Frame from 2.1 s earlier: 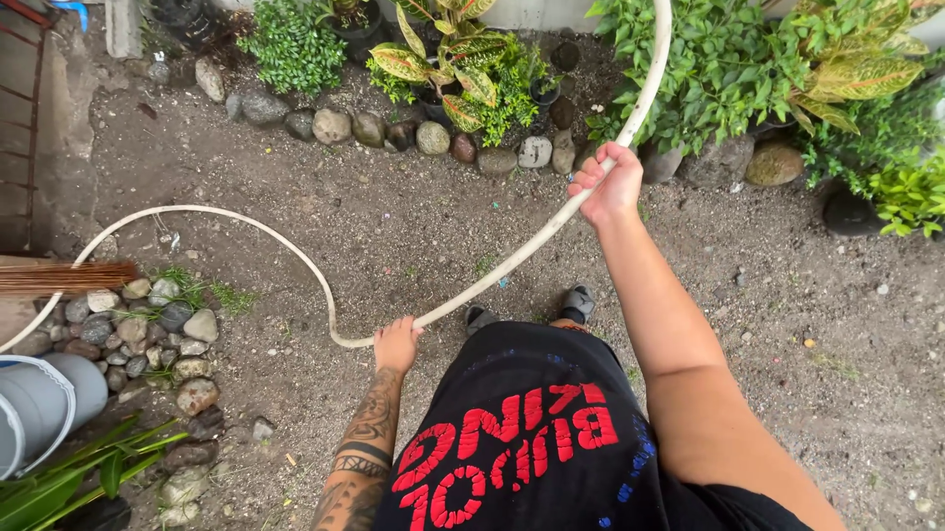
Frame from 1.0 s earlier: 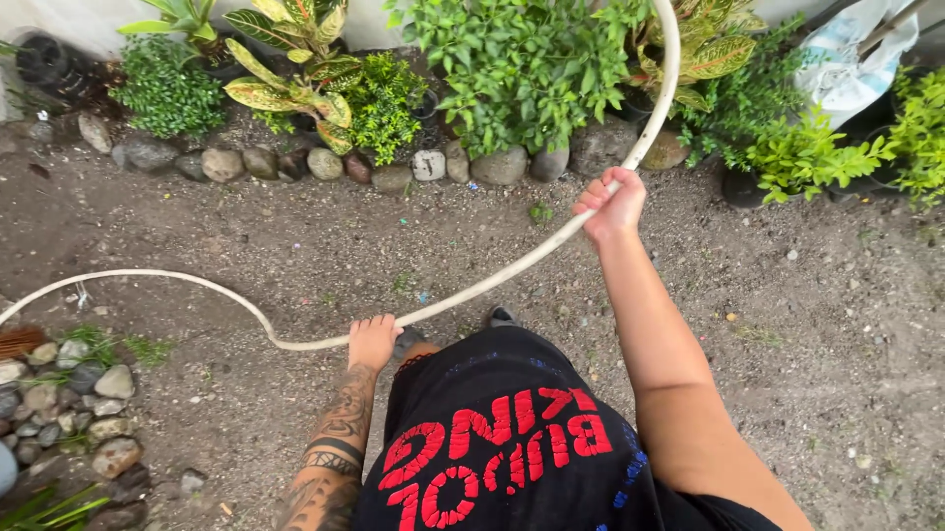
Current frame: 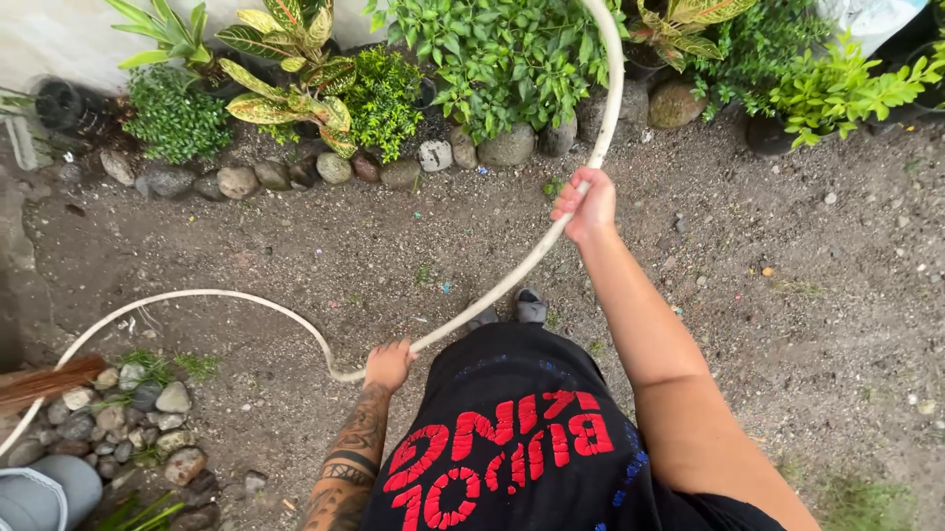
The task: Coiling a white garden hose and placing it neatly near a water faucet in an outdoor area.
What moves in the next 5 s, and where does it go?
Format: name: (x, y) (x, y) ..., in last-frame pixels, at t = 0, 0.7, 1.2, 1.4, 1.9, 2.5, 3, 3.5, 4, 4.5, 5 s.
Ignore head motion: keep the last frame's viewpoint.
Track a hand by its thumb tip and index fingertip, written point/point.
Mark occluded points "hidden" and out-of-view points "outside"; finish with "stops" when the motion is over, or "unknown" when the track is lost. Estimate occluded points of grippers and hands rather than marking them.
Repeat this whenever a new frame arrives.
white garden hose: (343, 378) (312, 382) (354, 340) (381, 314) (436, 271) (446, 267) (487, 250) (511, 248) stops
left hand: (420, 350)/(410, 341) (399, 352)/(388, 349) (430, 318)/(419, 315) (453, 300)/(443, 294) (571, 194)/(558, 175) (600, 180)/(581, 194) (653, 201)/(635, 211) (668, 208)/(652, 214) stops
right hand: (582, 170)/(582, 182) (546, 172)/(547, 183) (573, 122)/(575, 135) (600, 101)/(601, 113) (627, 65)/(629, 78) (646, 61)/(646, 76) (742, 112)/(737, 125) (757, 126)/(754, 137) stops

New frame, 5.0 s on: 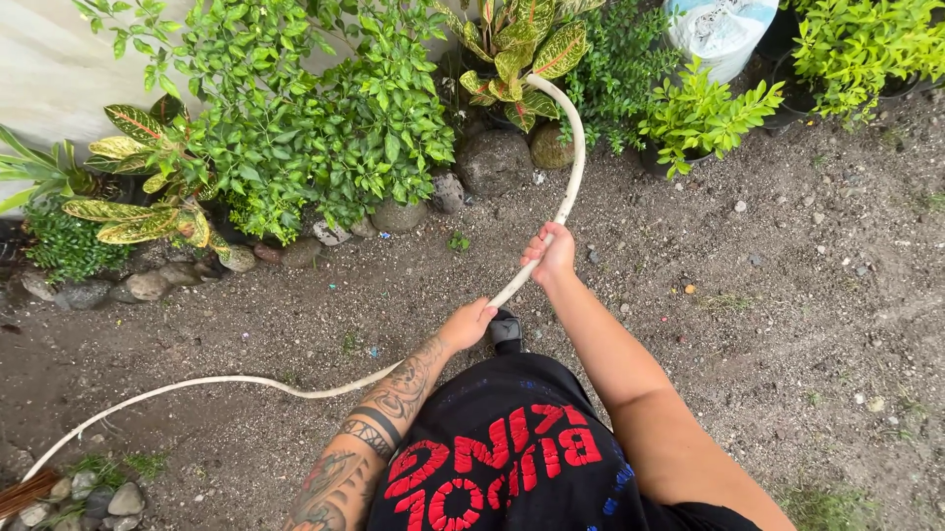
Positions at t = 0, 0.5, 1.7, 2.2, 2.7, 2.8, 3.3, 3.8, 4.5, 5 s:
white garden hose: (347, 388) (347, 387) (332, 337) (331, 335) (329, 341) (329, 343) (294, 375) (329, 354) (390, 344) (407, 380)
left hand: (496, 307)/(488, 313) (495, 306)/(487, 313) (463, 245)/(456, 252) (462, 244)/(455, 250) (464, 242)/(459, 249) (465, 242)/(460, 248) (464, 239)/(460, 245) (473, 240)/(468, 244) (505, 269)/(498, 275) (526, 314)/(518, 321)
right hand: (548, 223)/(547, 234) (546, 222)/(544, 233) (512, 148)/(511, 161) (511, 148)/(510, 160) (517, 144)/(515, 157) (518, 143)/(515, 157) (514, 135)/(512, 149) (523, 139)/(521, 154) (556, 176)/(556, 189) (572, 231)/(572, 242)

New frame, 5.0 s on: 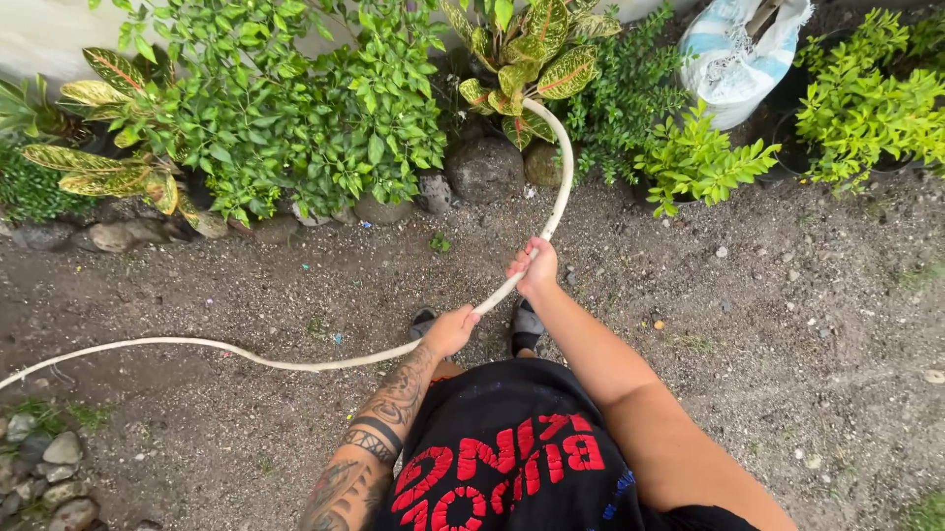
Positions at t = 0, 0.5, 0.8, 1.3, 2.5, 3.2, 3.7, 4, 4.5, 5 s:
white garden hose: (354, 361) (359, 360) (370, 341) (377, 350) (360, 336) (365, 338) (359, 358) (367, 354) (410, 357) (569, 344)
left hand: (480, 312)/(472, 318) (482, 316)/(475, 321) (496, 309)/(486, 311) (516, 304)/(509, 305) (506, 294)/(498, 284) (481, 305)/(485, 285) (490, 302)/(489, 282) (495, 294)/(497, 279) (523, 330)/(531, 317) (556, 352)/(564, 340)
right hand: (534, 237)/(532, 249) (539, 244)/(537, 253) (567, 246)/(564, 256) (594, 243)/(589, 253) (602, 225)/(596, 238) (572, 221)/(568, 233) (531, 237)/(527, 250) (541, 243)/(535, 254) (579, 294)/(572, 303) (613, 320)/(604, 329)

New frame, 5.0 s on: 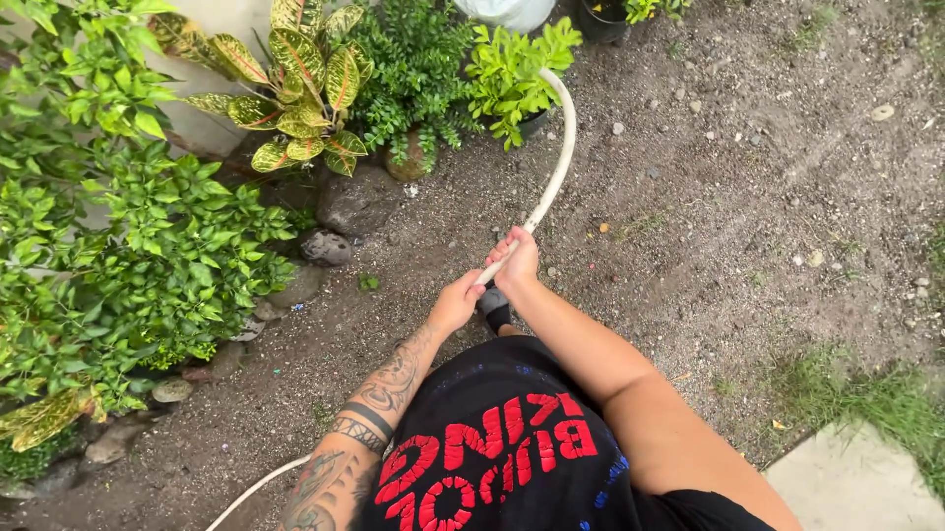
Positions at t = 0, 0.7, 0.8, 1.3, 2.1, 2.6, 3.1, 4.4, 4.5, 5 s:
white garden hose: (490, 271) (495, 268) (495, 268) (494, 264) (494, 259) (494, 258) (495, 257) (478, 253) (465, 250) (331, 393)
left hand: (483, 286)/(486, 270) (487, 282)/(491, 269) (487, 282)/(491, 269) (488, 278)/(493, 264) (485, 273)/(491, 259) (486, 271)/(493, 259) (486, 271)/(493, 257) (472, 267)/(475, 252) (460, 265)/(464, 249) (402, 261)/(402, 245)
right hand: (515, 226)/(512, 239) (522, 224)/(518, 237) (521, 225)/(519, 237) (521, 220)/(518, 232) (519, 215)/(517, 227) (520, 213)/(518, 225) (520, 212)/(518, 225) (499, 202)/(498, 216) (483, 197)/(483, 212) (405, 186)/(408, 200)

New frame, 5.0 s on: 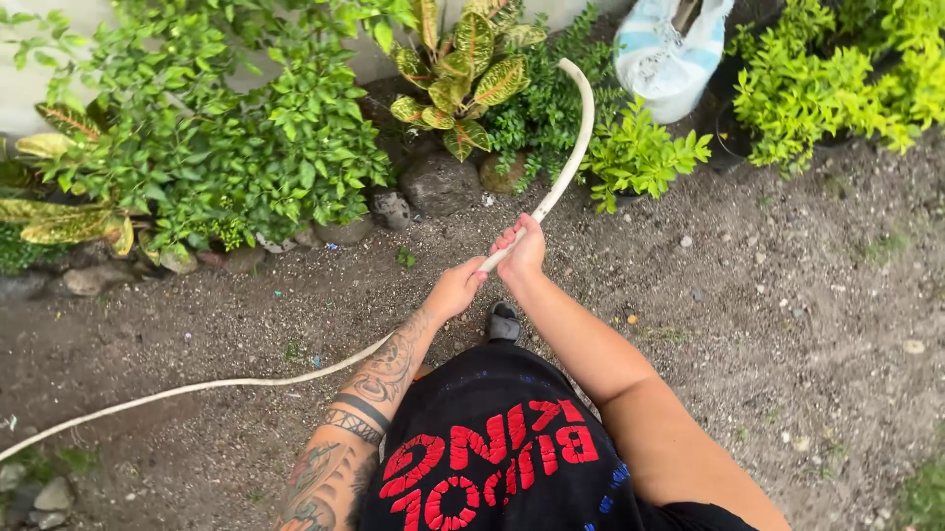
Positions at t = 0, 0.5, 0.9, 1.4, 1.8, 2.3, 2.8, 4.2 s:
white garden hose: (362, 354) (358, 341) (371, 314) (366, 312) (361, 330) (245, 373) (120, 393) (48, 374)
left hand: (484, 274)/(490, 260) (478, 257)/(484, 246) (498, 228)/(499, 214) (490, 215)/(490, 202) (452, 232)/(451, 229) (310, 266)/(310, 274) (186, 326)/(194, 328) (88, 297)/(108, 300)
right hand: (523, 213)/(520, 226) (518, 195)/(513, 209) (534, 165)/(529, 178) (518, 150)/(515, 163) (457, 168)/(460, 179) (264, 203)/(279, 213) (105, 265)/(116, 282) outside/(15, 253)

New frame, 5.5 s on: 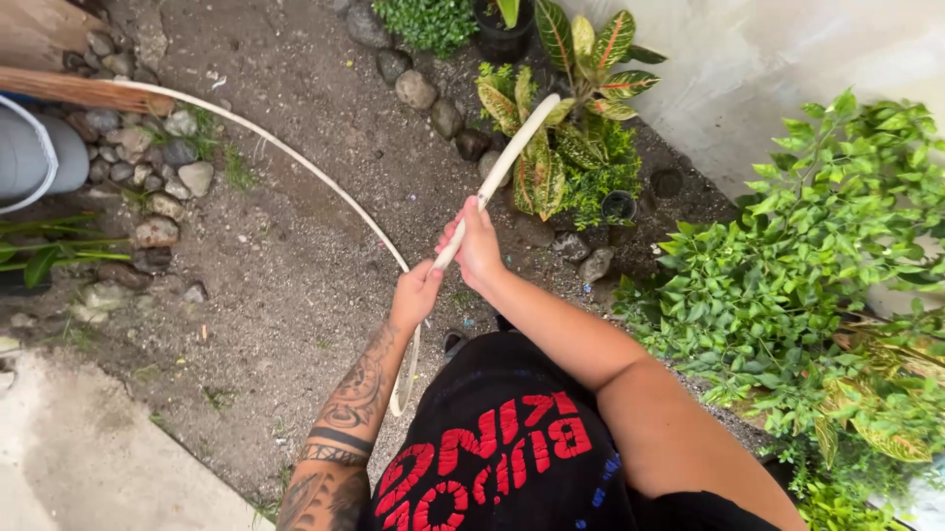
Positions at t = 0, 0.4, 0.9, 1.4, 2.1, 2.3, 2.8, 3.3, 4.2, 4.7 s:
white garden hose: (396, 257) (395, 254) (386, 253) (374, 242) (312, 157) stops
left hand: (442, 267)/(440, 277) (434, 272)/(433, 283) (426, 273)/(427, 279) (417, 264)/(417, 273) (381, 108)/(380, 126) (379, 100)/(378, 118) stops
right hand: (473, 197)/(460, 215) (464, 203)/(453, 222) (455, 203)/(444, 222) (443, 192)/(433, 213) outside/(402, 3) outside outside outside/(396, 3) stops

